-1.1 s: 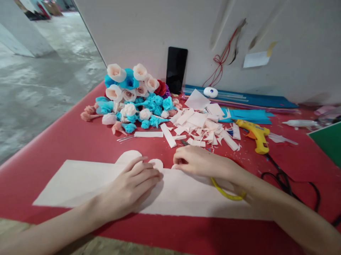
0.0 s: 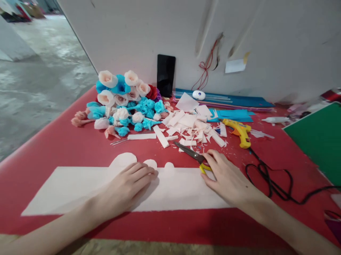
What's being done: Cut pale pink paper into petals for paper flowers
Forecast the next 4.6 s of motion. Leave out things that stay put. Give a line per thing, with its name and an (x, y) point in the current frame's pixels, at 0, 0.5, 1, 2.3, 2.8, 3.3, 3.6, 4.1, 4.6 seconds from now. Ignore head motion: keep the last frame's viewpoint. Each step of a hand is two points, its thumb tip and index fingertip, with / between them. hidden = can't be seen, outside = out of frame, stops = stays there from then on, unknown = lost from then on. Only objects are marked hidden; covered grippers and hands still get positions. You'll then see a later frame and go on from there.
long pale pink paper sheet: (160, 190) (160, 190) (160, 190) (122, 161) hidden (182, 213) (175, 210) (167, 204) (166, 204)
red and yellow handled scissors: (202, 159) (207, 149) stops
right hand: (206, 171)/(203, 158) (208, 162)/(198, 152) (183, 180)/(186, 180) (122, 135)/(116, 124) (86, 153)/(49, 114) (200, 197)/(199, 195) (191, 195)/(184, 188) (214, 216)/(199, 208) (204, 215)/(189, 202)

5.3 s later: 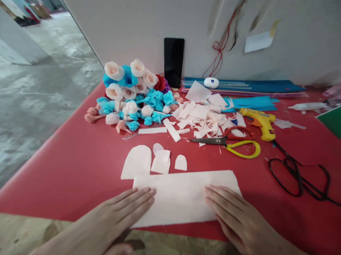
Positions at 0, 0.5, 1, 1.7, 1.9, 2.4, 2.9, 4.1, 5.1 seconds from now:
long pale pink paper sheet: (184, 198) (182, 199) (184, 209) (204, 221) (210, 220) (221, 217) stops
stack of large pink petals: (137, 162) (137, 162) (137, 162) (154, 161) (175, 162) (202, 171) (198, 169) stops
stack of medium pink petals: (161, 162) (161, 162) (161, 162) (171, 169) (194, 172) (228, 170) stops
stack of small pink petals: (181, 163) (181, 163) (181, 163) (189, 163) (213, 168) (242, 170) stops
single thin small pink petal: (158, 149) (158, 149) (158, 149) hidden hidden hidden (204, 153) (202, 152) (214, 148)
left hand: (128, 245)/(150, 202) (117, 237)/(138, 199) unknown
right hand: (224, 214)/(205, 201) (224, 216)/(204, 201) (219, 227)/(208, 208) (240, 237)/(217, 222) (249, 237)/(222, 223) (260, 240)/(234, 219) (243, 173)/(230, 166) (201, 147)/(198, 148) (214, 147)/(217, 148)

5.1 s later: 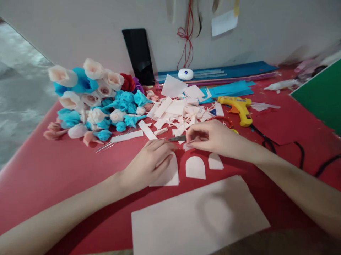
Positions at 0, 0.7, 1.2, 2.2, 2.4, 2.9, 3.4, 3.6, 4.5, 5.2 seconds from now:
long pale pink paper sheet: (197, 218) (197, 218) (197, 218) (197, 218) (197, 218) (193, 226) (192, 229) (191, 229) (189, 228) (182, 229)
stack of large pink petals: (167, 172) (167, 172) (167, 172) (167, 172) (167, 172) (166, 169) (166, 183) (169, 185) (176, 172) (169, 172)
single thin small pink petal: (188, 146) (202, 151) (218, 159) (217, 159) (218, 160) (218, 160) (218, 160) (218, 160) hidden hidden
left hand: (170, 155)/(177, 153) (199, 150)/(196, 152) (201, 169)/(209, 168) (207, 177)/(214, 172) (207, 176)/(215, 172) (205, 176)/(215, 170) (194, 174)/(214, 173) (191, 173)/(213, 173) (163, 188)/(179, 177) (152, 190)/(164, 174)
right hand: (188, 145)/(190, 145) (204, 149)/(203, 152) (220, 158)/(219, 156) (217, 156)/(211, 150) (223, 168)/(214, 161) (220, 204)/(215, 200) (223, 204)/(216, 211) (220, 202)/(211, 204) (212, 196)/(208, 202) (210, 194)/(196, 198)

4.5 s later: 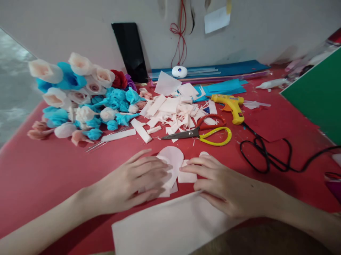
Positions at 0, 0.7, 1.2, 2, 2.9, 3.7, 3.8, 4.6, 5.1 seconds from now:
long pale pink paper sheet: (178, 225) (172, 226) (171, 226) (170, 228) (173, 241) stops
stack of large pink petals: (168, 170) (163, 170) (163, 173) (162, 173) (158, 172) stops
left hand: (155, 186)/(171, 175) (143, 189)/(156, 172) (147, 193)/(157, 172) (146, 187)/(158, 167) (144, 183)/(153, 161) (146, 187)/(150, 186) (147, 187)/(152, 184) (147, 188)/(153, 183) (146, 191)/(153, 175)
right hand: (204, 193)/(200, 199) (202, 191)/(188, 195) (200, 192)/(180, 191) (200, 195)/(185, 196) (200, 214)/(189, 211) (199, 215)/(186, 208) (201, 216)/(186, 208) (200, 220)/(187, 211) (201, 217)/(187, 209)

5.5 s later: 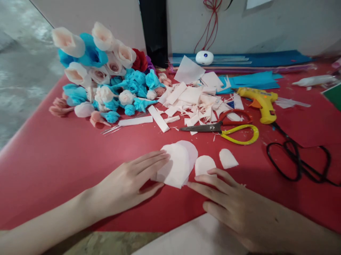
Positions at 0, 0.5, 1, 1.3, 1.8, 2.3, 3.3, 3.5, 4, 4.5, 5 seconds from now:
long pale pink paper sheet: (197, 239) (197, 238) (188, 234) (187, 235) (192, 211) (196, 192) (200, 192) (198, 191) (195, 192) (198, 185) (201, 185)
stack of large pink petals: (177, 164) (177, 166) (176, 166) (172, 167) (173, 167) (166, 153) stops
left hand: (158, 178)/(168, 158) (157, 178)/(168, 158) (160, 181)/(169, 161) (158, 179)/(167, 160) (156, 180)/(170, 177) (156, 166)/(165, 157) (157, 185)/(165, 165) (151, 169)/(147, 169) (152, 159)/(144, 172) (158, 171)/(170, 160) (174, 203)/(192, 183)
right hand: (218, 218)/(204, 208) (214, 213)/(200, 202) (212, 210)/(202, 201) (203, 207)/(188, 195) unknown

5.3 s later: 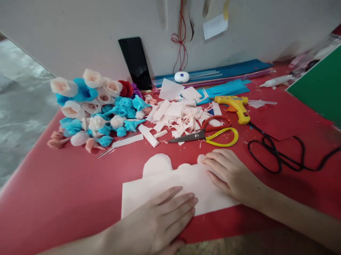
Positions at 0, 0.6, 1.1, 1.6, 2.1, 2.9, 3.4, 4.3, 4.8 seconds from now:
long pale pink paper sheet: (184, 186) (184, 186) (193, 193) (190, 198) (175, 200) (171, 201) stops
left hand: (183, 236)/(197, 211) (183, 237)/(196, 214) (180, 226)/(194, 202) (179, 219)/(187, 190) (128, 167)/(134, 166) (87, 166)/(95, 169) (78, 174)/(87, 181) (87, 169)/(95, 174) (74, 181)/(79, 193)
right hand: (209, 170)/(200, 163) (200, 181)/(184, 170) (201, 175)/(184, 163) (200, 183)/(188, 184) (201, 185)/(190, 192) stops

